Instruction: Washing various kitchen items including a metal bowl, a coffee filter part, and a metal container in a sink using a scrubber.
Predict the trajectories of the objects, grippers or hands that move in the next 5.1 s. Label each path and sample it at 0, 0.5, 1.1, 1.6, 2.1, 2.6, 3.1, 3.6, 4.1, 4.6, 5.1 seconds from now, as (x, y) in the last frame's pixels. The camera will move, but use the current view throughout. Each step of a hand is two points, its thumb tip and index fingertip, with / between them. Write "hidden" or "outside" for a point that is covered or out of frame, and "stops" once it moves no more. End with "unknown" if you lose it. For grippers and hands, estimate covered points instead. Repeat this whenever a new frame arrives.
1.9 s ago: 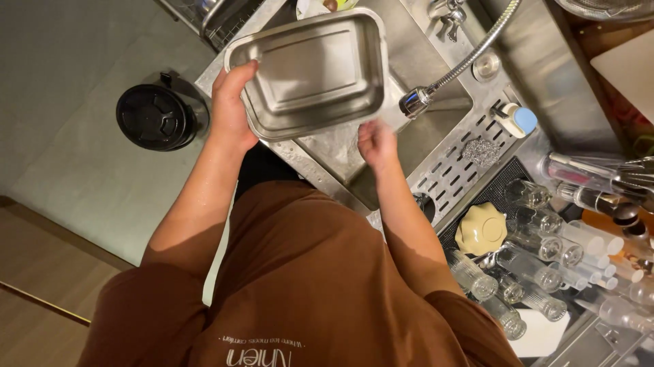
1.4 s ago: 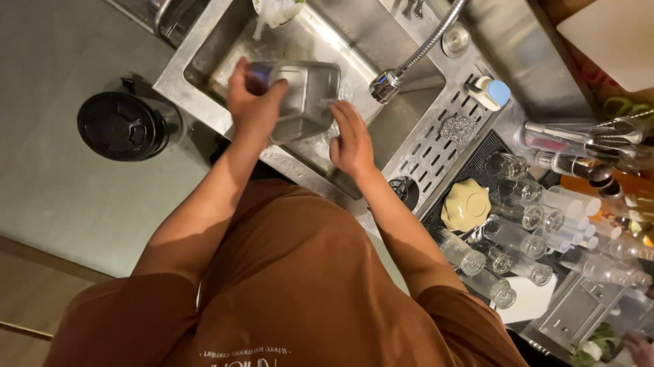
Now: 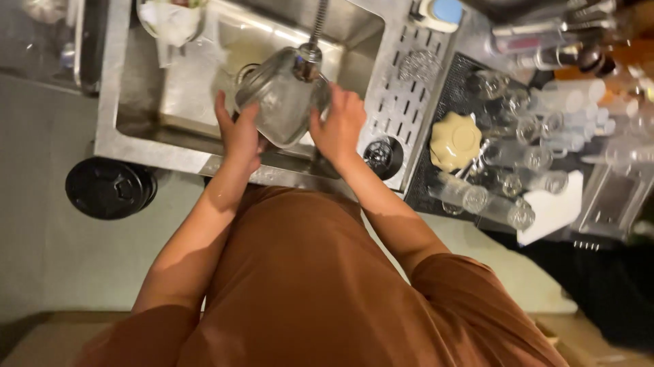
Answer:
rectangular stainless steel container: (283, 97) (362, 102) (296, 87) (282, 52) outside (119, 5) (127, 18) (219, 50) (243, 66) (247, 79) (237, 70)
beige scrubbing cloth: hidden hidden hidden hidden hidden hidden hidden outside (216, 58) (231, 54) (213, 66)
steel wool scrubber: (418, 66) (418, 66) (422, 57) (406, 51) stops
left hand: (254, 99)/(220, 87) (332, 137)/(338, 139) (292, 103)/(292, 99) (288, 94)/(239, 49) (202, 45)/(98, 11) (68, 51)/(123, 32) (95, 58)/(99, 23) (185, 49)/(199, 48) (216, 77)/(217, 63) (222, 85)/(213, 53) (203, 75)/(212, 61)
right hand: (312, 116)/(324, 100) (374, 134)/(399, 106) (412, 68)/(424, 51) (329, 103)/(324, 98) (277, 97)/(275, 69) outside outside outside (209, 84)/(202, 55) (217, 56)/(230, 51) (204, 87)/(206, 82)

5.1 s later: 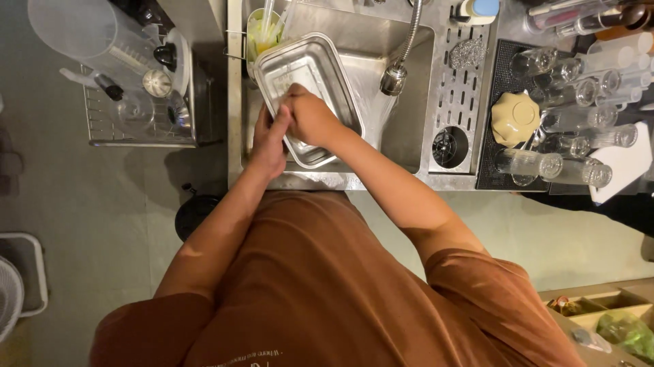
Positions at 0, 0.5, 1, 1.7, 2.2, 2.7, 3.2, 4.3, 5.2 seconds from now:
rectangular stainless steel container: (309, 99) (318, 107) (319, 104) (320, 111) (318, 107) (323, 104) (325, 109) (323, 102) (294, 107)
beige scrubbing cloth: (287, 99) (297, 97) (290, 83) (307, 93) (309, 83) (299, 85) (300, 88) (311, 79) (285, 147)
left hand: (282, 108)/(286, 94) (304, 120)/(291, 95) (302, 118)/(292, 91) (311, 119)/(279, 96) (310, 117)/(284, 92) (305, 119)/(284, 91) (312, 127)/(290, 87) (314, 125)/(285, 82) (274, 118)/(264, 91)
right hand: (281, 119)/(282, 114) (299, 70)/(308, 80) (284, 89)/(283, 87) (308, 75)/(314, 85) (308, 79)/(312, 79) (291, 94)/(289, 88) (295, 91)/(288, 77) (312, 84)/(319, 76) (288, 151)/(285, 146)

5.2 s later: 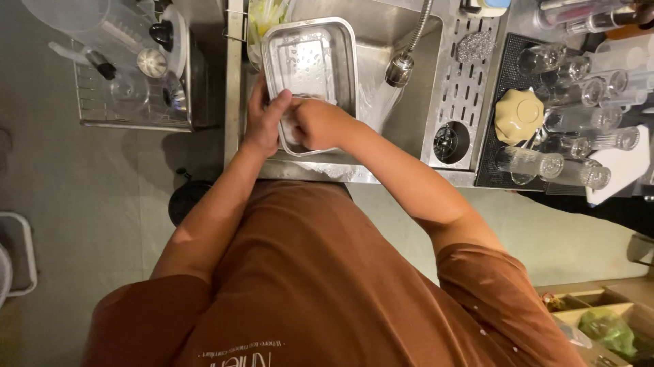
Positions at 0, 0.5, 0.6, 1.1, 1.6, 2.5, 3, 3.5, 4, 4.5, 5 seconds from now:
rectangular stainless steel container: (309, 85) (297, 74) (301, 82) (293, 70) (306, 86) (331, 90) (334, 86) (323, 83) (321, 87) (322, 68) (317, 75)
beige scrubbing cloth: (296, 126) (285, 88) (289, 102) (280, 106) (289, 85) (291, 85) (292, 84) (317, 93) (311, 90) (304, 87) (309, 61)
left hand: (287, 94)/(278, 66) (275, 86)/(267, 61) (271, 88)/(260, 57) (261, 78)/(261, 56) (302, 111)/(258, 57) (306, 95)/(285, 60) (288, 88)/(277, 68) (285, 87)/(273, 57) (293, 91)/(275, 64) (280, 83)/(268, 60) (278, 90)/(268, 68)
right hand: (299, 131)/(296, 125) (283, 92)/(286, 84) (285, 113)/(287, 111) (271, 85)/(273, 89) (288, 66)/(279, 60) (303, 96)/(297, 89) (295, 82)/(289, 82) (313, 117)/(316, 116) (288, 121)/(284, 115) (310, 60)/(304, 54) (304, 66)/(308, 60)

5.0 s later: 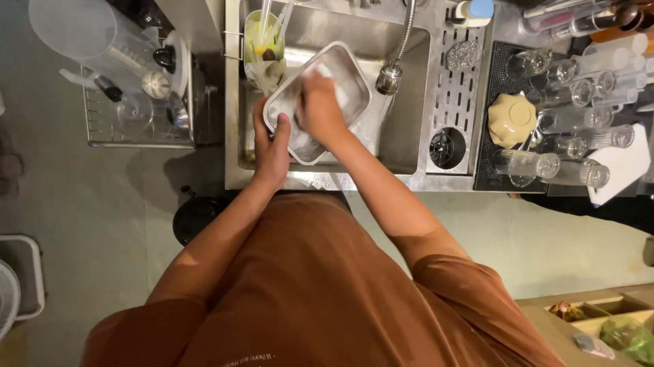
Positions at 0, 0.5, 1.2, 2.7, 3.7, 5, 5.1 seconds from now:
rectangular stainless steel container: (317, 102) (313, 111) (290, 113) (261, 113) (360, 102) (353, 127) (357, 124)
left hand: (283, 118)/(272, 98) (283, 120)/(272, 102) (265, 118)/(252, 104) (277, 141)/(250, 115) (348, 101)/(319, 110) (322, 108)/(317, 111) (348, 116)/(324, 101)
right hand: (305, 95)/(308, 89) (300, 100)/(300, 87) (299, 109)/(297, 83) unknown

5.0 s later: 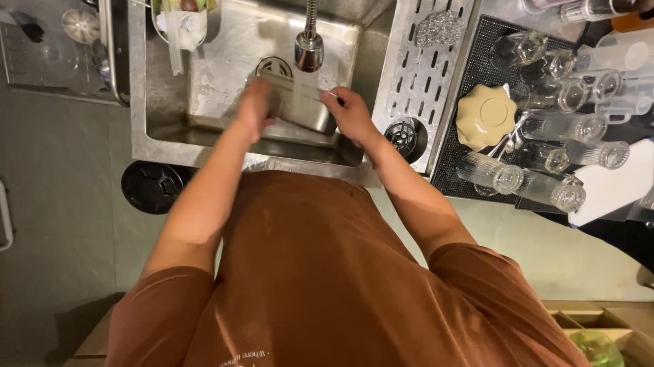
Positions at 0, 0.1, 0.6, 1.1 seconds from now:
rectangular stainless steel container: (299, 104) (305, 101) (301, 103) (313, 107)
left hand: (263, 82)/(263, 83) (296, 92)/(272, 73) (296, 95)/(295, 83) (295, 107)/(277, 91)
right hand: (320, 102)/(320, 105) (325, 94)/(324, 103) (316, 86)/(310, 97) (291, 76)/(285, 97)

